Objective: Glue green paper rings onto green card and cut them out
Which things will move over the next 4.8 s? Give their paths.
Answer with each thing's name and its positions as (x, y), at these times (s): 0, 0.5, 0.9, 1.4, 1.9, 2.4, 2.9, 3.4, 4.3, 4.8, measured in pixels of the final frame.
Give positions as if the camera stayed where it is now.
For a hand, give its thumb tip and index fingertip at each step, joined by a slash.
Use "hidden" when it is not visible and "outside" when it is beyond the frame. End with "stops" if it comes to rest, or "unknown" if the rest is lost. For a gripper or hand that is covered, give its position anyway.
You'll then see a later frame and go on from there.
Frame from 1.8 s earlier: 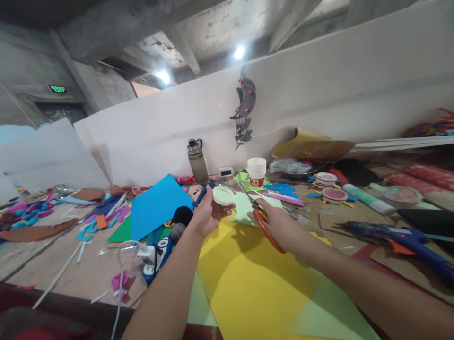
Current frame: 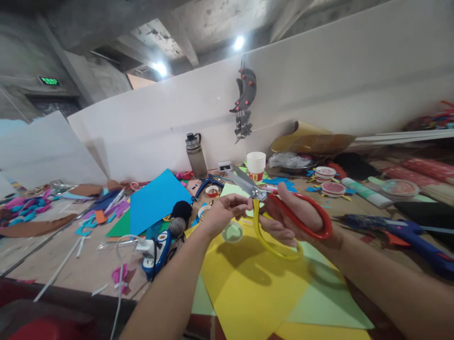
red and yellow scissors: (277, 210) (282, 188) (304, 176) (322, 170) (307, 172) (316, 172) (319, 171) (284, 186) (269, 202) (269, 200)
thin pale green paper strip: hidden hidden (243, 194) (246, 183) hidden hidden hidden hidden hidden hidden
curved green paper scrap: hidden hidden hidden (285, 203) (283, 197) (282, 194) (281, 191) (325, 208) stops
left hand: (252, 209)/(249, 209) (255, 225)/(257, 226) (246, 194)/(244, 196) (262, 186)/(252, 195) outside (270, 205)/(269, 199) (279, 195)/(282, 192) (207, 186)/(208, 188) (222, 199)/(217, 193) (212, 183)/(224, 186)
right hand: (274, 185)/(255, 210) (278, 176)/(273, 189) (301, 162)/(286, 168) (316, 154)/(303, 158) (299, 162)/(294, 171) (308, 159)/(310, 166) (309, 158)/(309, 162) (269, 181)/(270, 179) (257, 198)/(261, 192) (257, 198)/(262, 190)

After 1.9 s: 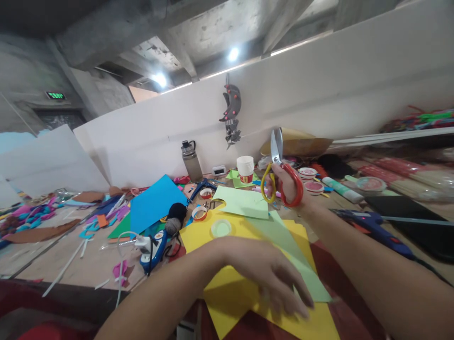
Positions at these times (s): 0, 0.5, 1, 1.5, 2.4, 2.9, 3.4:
red and yellow scissors: (279, 173) (288, 173) (289, 172) (264, 186) (254, 201) stops
curved green paper scrap: (263, 196) (265, 193) (266, 191) (304, 205) stops
left hand: (304, 307)/(305, 307) (257, 204)/(257, 199) (263, 194)/(267, 192) (200, 189)/(202, 190) (213, 200)/(210, 194) (203, 186)/(214, 188) (201, 185)/(212, 188)
right hand: (272, 164)/(270, 173) (280, 162)/(284, 168) (279, 161)/(282, 164) (251, 182)/(254, 180) (243, 197)/(248, 193) (244, 198)/(250, 191) (251, 199)/(255, 193)

